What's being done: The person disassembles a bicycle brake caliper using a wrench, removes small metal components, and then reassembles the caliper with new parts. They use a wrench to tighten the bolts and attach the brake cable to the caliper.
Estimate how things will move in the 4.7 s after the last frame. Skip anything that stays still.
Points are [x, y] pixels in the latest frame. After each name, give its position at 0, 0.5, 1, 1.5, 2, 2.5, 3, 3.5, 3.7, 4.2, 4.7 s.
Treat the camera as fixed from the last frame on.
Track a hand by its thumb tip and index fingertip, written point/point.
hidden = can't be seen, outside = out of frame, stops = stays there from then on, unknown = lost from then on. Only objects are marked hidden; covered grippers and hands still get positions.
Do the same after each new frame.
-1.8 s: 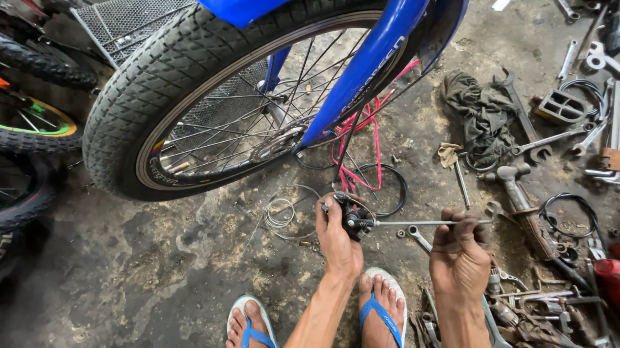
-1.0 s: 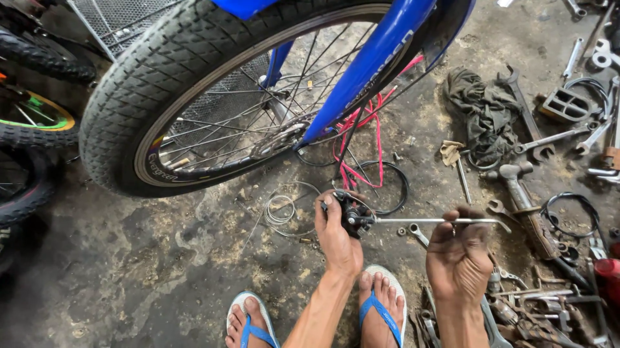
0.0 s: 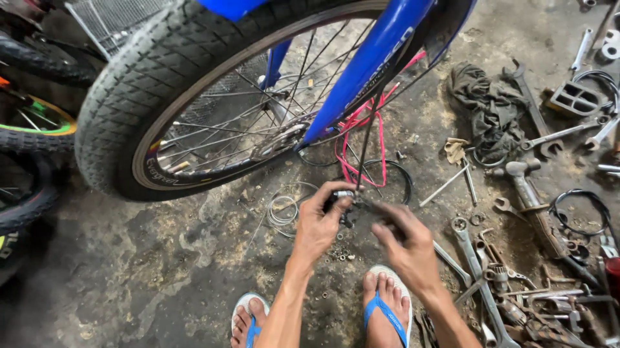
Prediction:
black brake caliper: [342, 203] [320, 200] [345, 207] [347, 192] [354, 187] [359, 194] [352, 178] [368, 147] [368, 131] [364, 128] [358, 138]
left hand: [351, 198]/[355, 189] [316, 186]/[324, 178] [353, 192]/[357, 184] [354, 189]/[359, 180] [362, 189]/[366, 178] [366, 184]/[370, 174] [364, 174]/[364, 157] [315, 183]/[322, 167] [309, 182]/[323, 168] [285, 152]/[303, 138] [320, 137]/[324, 106]
right hand: [376, 226]/[374, 205] [353, 226]/[350, 213] [344, 236]/[354, 246] [374, 197]/[367, 178] [364, 178]/[361, 166] [371, 180]/[365, 159] [355, 190]/[356, 158] [369, 154]/[372, 130] [371, 139]/[375, 115] [369, 135]/[370, 107] [366, 141]/[365, 120]

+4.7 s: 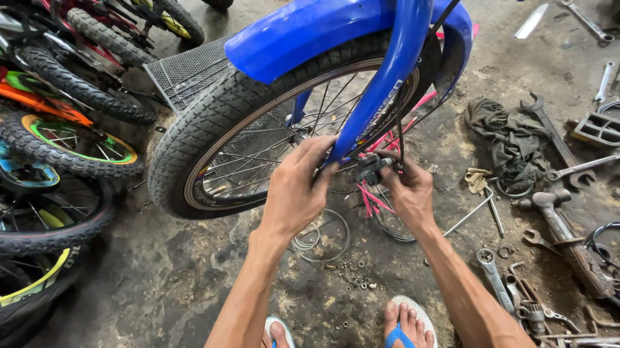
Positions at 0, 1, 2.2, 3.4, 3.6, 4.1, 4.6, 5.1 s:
black brake caliper: [373, 167] [373, 151] [369, 140] [360, 145] [355, 145] [356, 145] [355, 148] [351, 151]
left hand: [335, 165]/[338, 139] [335, 169]/[340, 145] [329, 170]/[340, 147] [333, 166]/[343, 143] [341, 166]/[345, 140] [348, 164]/[349, 134] [342, 162]/[340, 129] [341, 161]/[340, 129]
right hand: [381, 170]/[379, 151] [382, 157]/[384, 140] [366, 142]/[364, 135] [358, 147]/[357, 135] [356, 145]/[353, 135] [358, 145]/[356, 133] [409, 160]/[409, 146] [398, 301]/[395, 292]

